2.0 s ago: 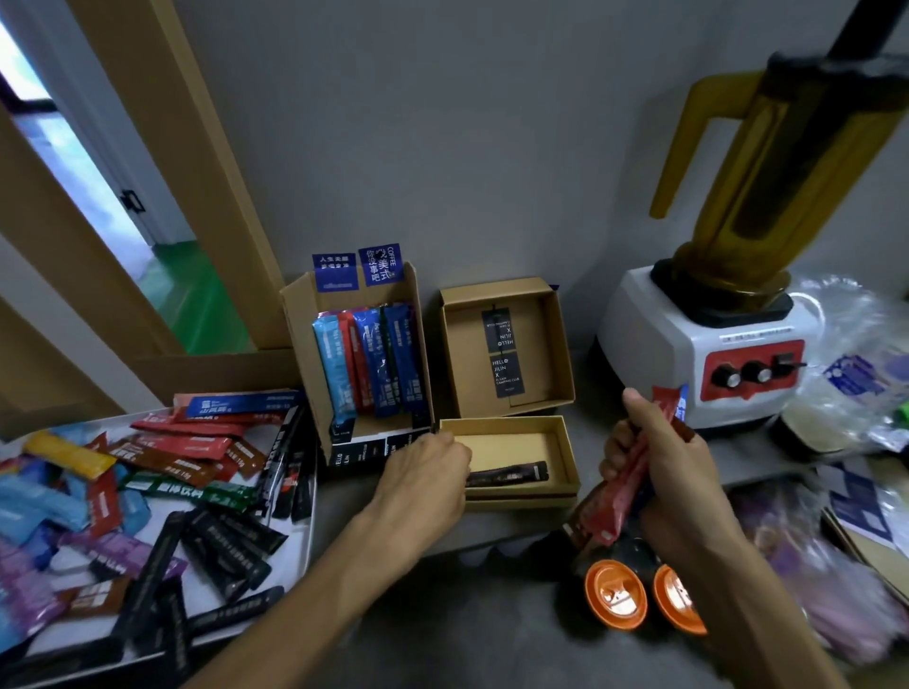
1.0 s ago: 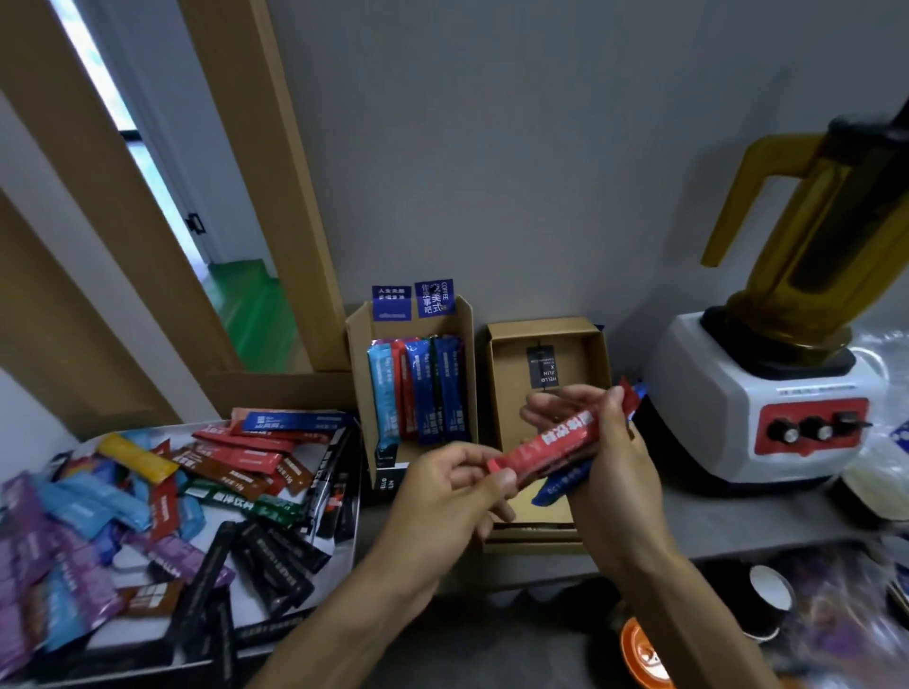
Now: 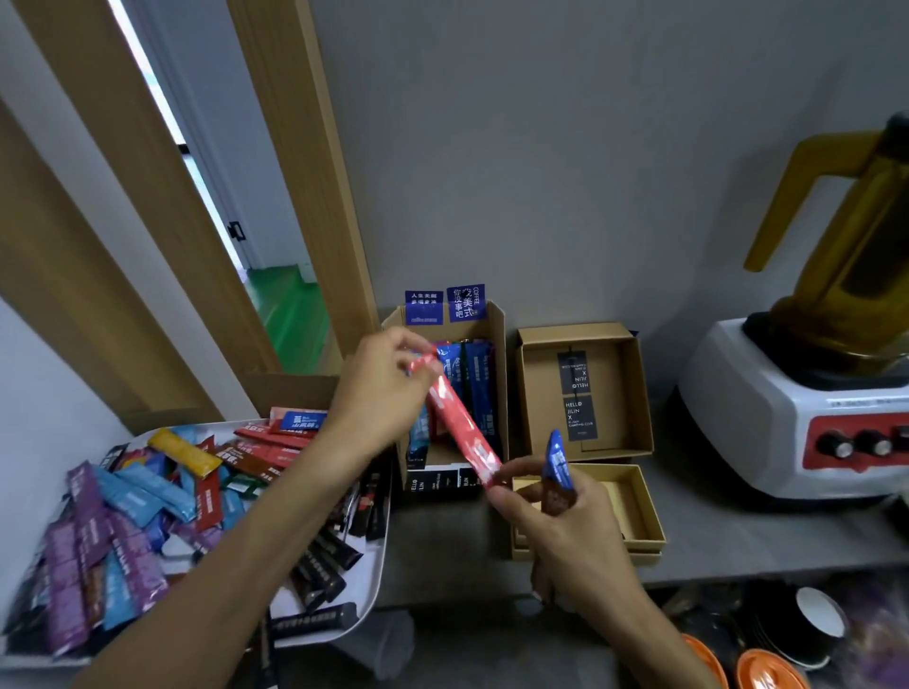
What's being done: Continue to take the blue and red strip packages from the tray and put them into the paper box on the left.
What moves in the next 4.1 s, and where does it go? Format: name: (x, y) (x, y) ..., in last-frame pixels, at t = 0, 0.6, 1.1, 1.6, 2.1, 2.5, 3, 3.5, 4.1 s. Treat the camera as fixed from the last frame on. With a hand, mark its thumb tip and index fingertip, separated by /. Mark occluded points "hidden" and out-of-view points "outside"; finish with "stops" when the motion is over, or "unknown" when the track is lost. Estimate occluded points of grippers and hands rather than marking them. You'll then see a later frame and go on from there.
red strip packet: (463, 423) (443, 383) (435, 407) (431, 392) stops
brown strip packet: (554, 519) (582, 545) (569, 547) (569, 465) (510, 439) (468, 391) (483, 379) (484, 389) (484, 389)
dark blue strip packet: (557, 466) (594, 466) (594, 460) (609, 484) (604, 473) (597, 486) (599, 504) (602, 465) (542, 454)
left hand: (439, 361)/(437, 351) (444, 337)/(454, 323) (425, 352)/(440, 329) (534, 472)/(536, 470) (451, 444)/(464, 409) (438, 362)/(444, 329) (477, 372)/(490, 336) (519, 431)/(522, 429) (504, 478)/(504, 466)
right hand: (488, 499)/(498, 478) (543, 481)/(543, 476) (555, 462)/(547, 491) (643, 422)/(582, 443) (556, 457)/(558, 436) (552, 461)/(551, 452) (600, 449)/(572, 446) (621, 432)/(596, 430) (541, 455)/(535, 447)

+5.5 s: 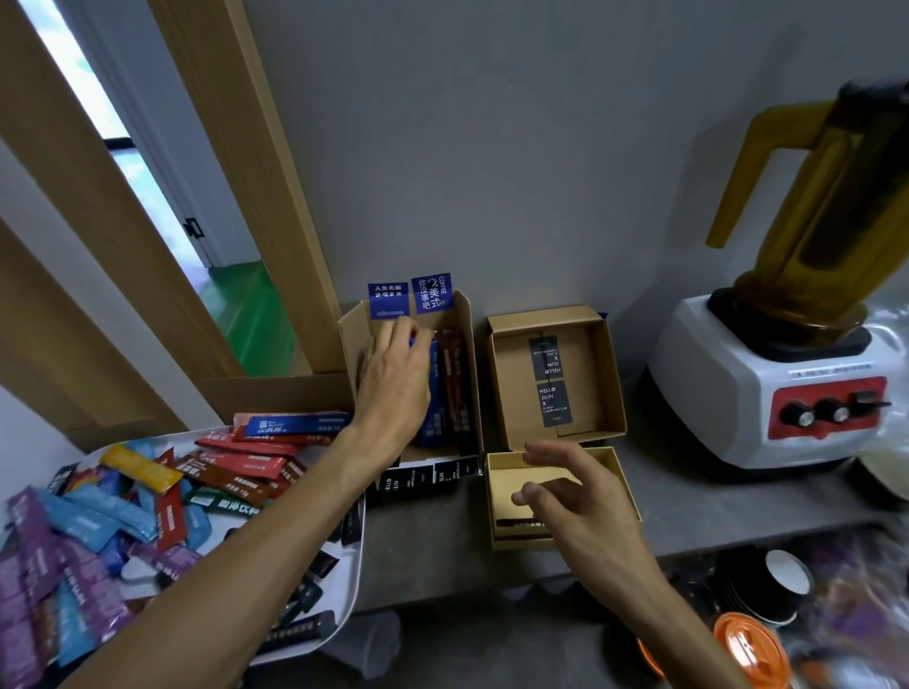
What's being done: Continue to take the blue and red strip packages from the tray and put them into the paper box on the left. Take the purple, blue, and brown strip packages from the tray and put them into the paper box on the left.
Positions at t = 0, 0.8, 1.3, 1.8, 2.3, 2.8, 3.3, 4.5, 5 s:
purple strip packet: (4, 607) (4, 607) (4, 607) outside outside outside (2, 582) (40, 513) (285, 485)
light blue strip packet: hidden hidden hidden hidden hidden hidden hidden (125, 512) (359, 618)
brown strip packet: hidden hidden hidden outside outside outside outside outside (263, 595)
light blue strip packet: hidden hidden hidden hidden hidden hidden hidden (162, 445) (384, 508)
light blue strip packet: hidden hidden hidden (39, 606) (39, 606) (39, 606) (39, 606) (132, 528) (390, 632)
purple strip packet: hidden hidden hidden hidden hidden hidden hidden (189, 426) (411, 489)
left hand: (423, 374)/(429, 336) (125, 501)/(135, 493) (32, 586)/(31, 565) (7, 614)/outside outside outside (2, 604)/outside (38, 530)/(25, 515) (250, 488)/(265, 462)
right hand: (523, 486)/(522, 445) (241, 490)/(231, 486) (34, 519)/(76, 505) (53, 466)/(65, 481) (68, 596)/(109, 558) (28, 535)/(69, 504) (77, 550)/(123, 491) (130, 472)/(125, 465) (341, 576)/(339, 536)

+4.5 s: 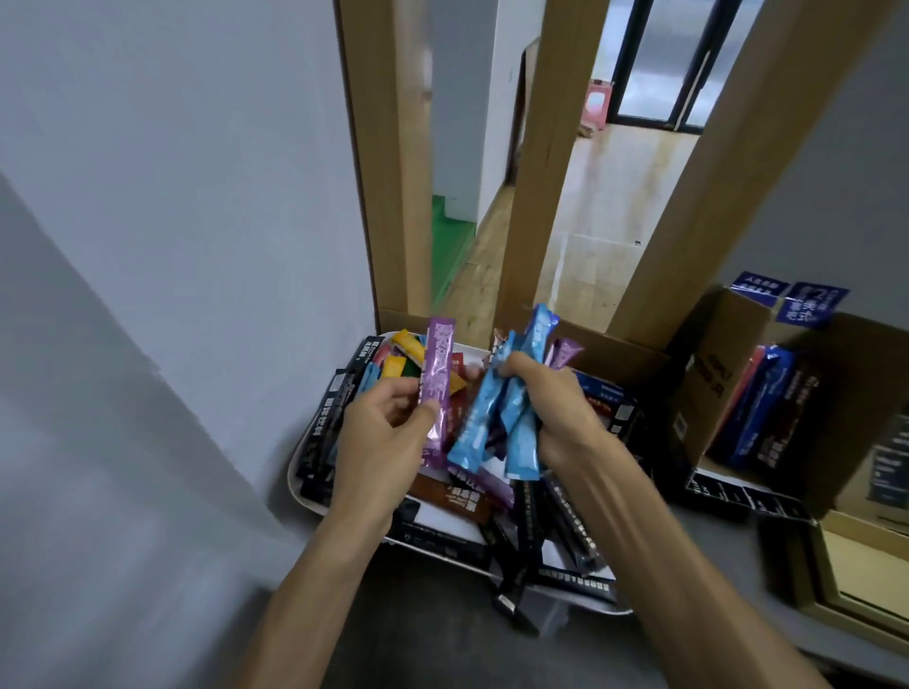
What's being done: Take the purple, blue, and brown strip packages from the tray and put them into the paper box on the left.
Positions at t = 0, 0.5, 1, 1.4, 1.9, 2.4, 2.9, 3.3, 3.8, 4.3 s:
purple strip packet: (438, 384) (738, 469) outside (901, 428) (883, 429) (887, 429) outside stops
light blue strip packet: (480, 409) outside outside outside outside outside outside outside outside (892, 425)
brown strip packet: (493, 355) (866, 609) outside outside outside outside outside outside outside outside
light blue strip packet: (527, 362) (823, 539) outside outside outside outside outside outside outside outside
dark blue strip packet: hidden (810, 476) outside outside outside outside outside outside outside outside
light blue strip packet: (523, 433) outside outside outside outside outside outside outside outside outside
purple strip packet: (560, 355) (872, 535) outside outside outside outside outside outside outside outside
left hand: (436, 398)/(438, 383) (650, 448)/(699, 433) (830, 464)/(878, 428) (849, 374)/(849, 358) (836, 386)/(852, 357) (831, 396)/(842, 365) outside (838, 508)/(864, 504) (804, 335)/(812, 345) (759, 351)/(764, 339)
right hand: (493, 375)/(490, 367) (796, 595)/(720, 534) outside outside outside outside outside outside outside outside

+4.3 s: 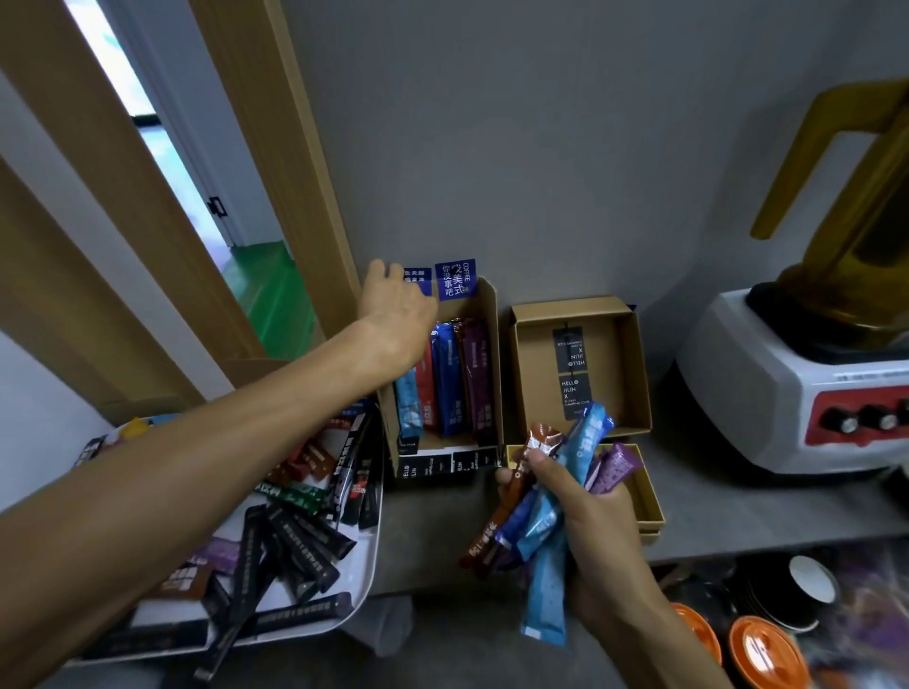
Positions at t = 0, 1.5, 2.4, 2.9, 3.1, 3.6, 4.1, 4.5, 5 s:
brown strip packet: (508, 500) (450, 379) stops
light blue strip packet: (562, 480) (552, 504) (505, 462) (509, 424) (503, 458) (432, 368) (426, 369) (419, 385) (419, 385)
dark blue strip packet: (540, 497) (561, 513) (542, 492) (603, 479) (580, 475) (579, 494) (583, 483) (564, 438) (503, 452)
light blue strip packet: (548, 575) (569, 607) (566, 601) (611, 572) (612, 570) (603, 588) (595, 561) (558, 529) (620, 558)
purple strip packet: (612, 470) (606, 481) (569, 467) (653, 454) (622, 447) (626, 464) (639, 445) (623, 434) (613, 492)
purple strip packet: hidden (586, 488) hidden hidden hidden (609, 470) (608, 478) (606, 485) (604, 493)
left hand: (409, 336)/(408, 324) (460, 336)/(462, 325) (522, 390)/(518, 403) (460, 404)/(454, 390) (504, 462)/(510, 448) (436, 378)/(422, 368) (455, 404)/(456, 400) (527, 494)/(524, 492) (436, 469)/(443, 442)
right hand: (535, 458)/(529, 443) (522, 480)/(534, 469) (484, 480)/(506, 459) (568, 446)/(572, 432) (545, 453)/(543, 432) (546, 459)/(547, 447) (580, 428)/(566, 435) (580, 393)/(561, 409) (563, 437)/(559, 438)

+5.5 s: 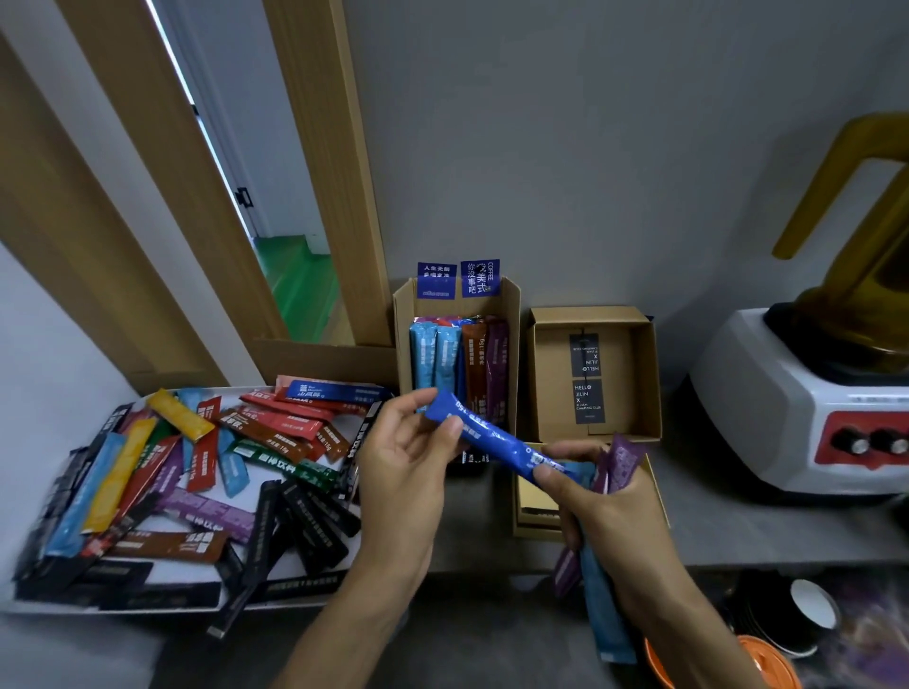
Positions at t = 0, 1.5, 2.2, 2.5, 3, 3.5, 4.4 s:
dark blue strip packet: (493, 440) (496, 374) stops
light blue strip packet: (602, 582) (559, 439) (484, 448) (476, 444) (466, 373) (463, 382) (458, 368)
purple strip packet: (599, 504) (642, 447) (582, 506) (569, 508) (564, 519) (571, 503) (482, 420)
purple strip packet: (591, 509) (631, 457) (576, 511) (564, 514) (557, 524) (573, 513) (566, 518)
left hand: (454, 420)/(440, 391) (511, 477)/(522, 467) (451, 422)/(449, 398) (446, 410)/(445, 393) (473, 334)/(473, 325) (475, 348)/(472, 310) (467, 363)/(468, 376)
right hand: (536, 467)/(546, 455) (625, 382)/(602, 389) (526, 482)/(527, 452) (511, 483)/(512, 474) (518, 470)/(509, 475) (573, 435)/(541, 457) (524, 478)/(515, 484)

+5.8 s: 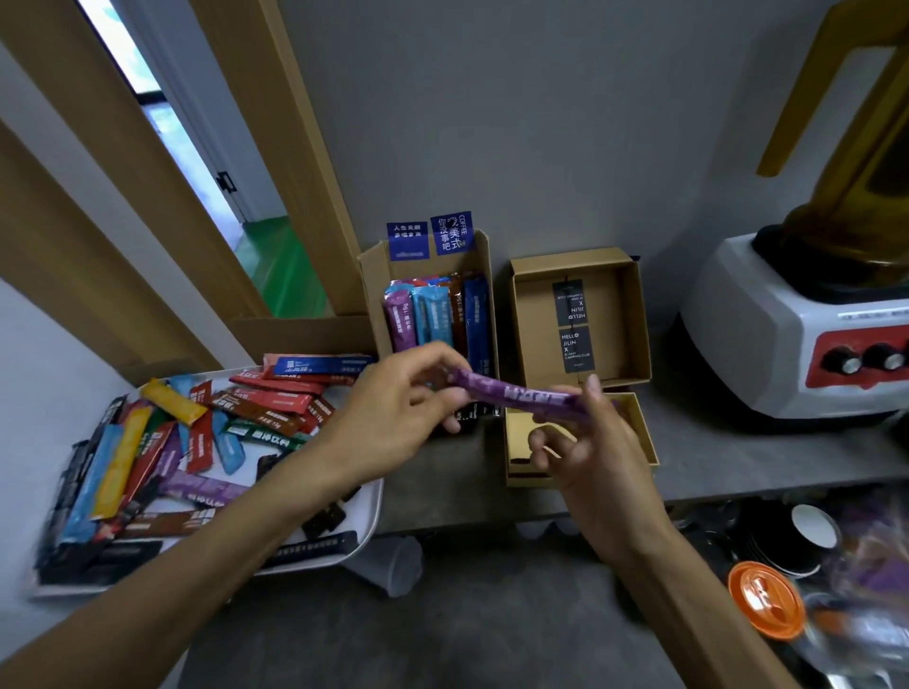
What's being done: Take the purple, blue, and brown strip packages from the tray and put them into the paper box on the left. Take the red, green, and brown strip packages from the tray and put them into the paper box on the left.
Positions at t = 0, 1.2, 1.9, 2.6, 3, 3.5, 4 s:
purple strip packet: (520, 396) (420, 347) (406, 342) stops
brown strip packet with white print: (165, 523) (165, 523) (165, 523) (86, 481) (75, 431) (145, 413) (155, 407)
bunch of red, green and brown strip packets: (263, 408) (263, 408) (263, 408) (259, 396) (212, 331) (259, 357) (250, 360)
left hand: (463, 395)/(470, 387) (415, 297)/(412, 268) (196, 541)/(205, 492) (119, 483)/(120, 475) (96, 437)/(110, 439) (164, 397)/(196, 400) (193, 387)/(214, 385)
right hand: (586, 383)/(537, 392) (506, 455)/(493, 452) (226, 436)/(269, 369) (248, 406)/(257, 382) (184, 337)/(204, 322) (252, 333)/(261, 334) (222, 361)/(219, 366)

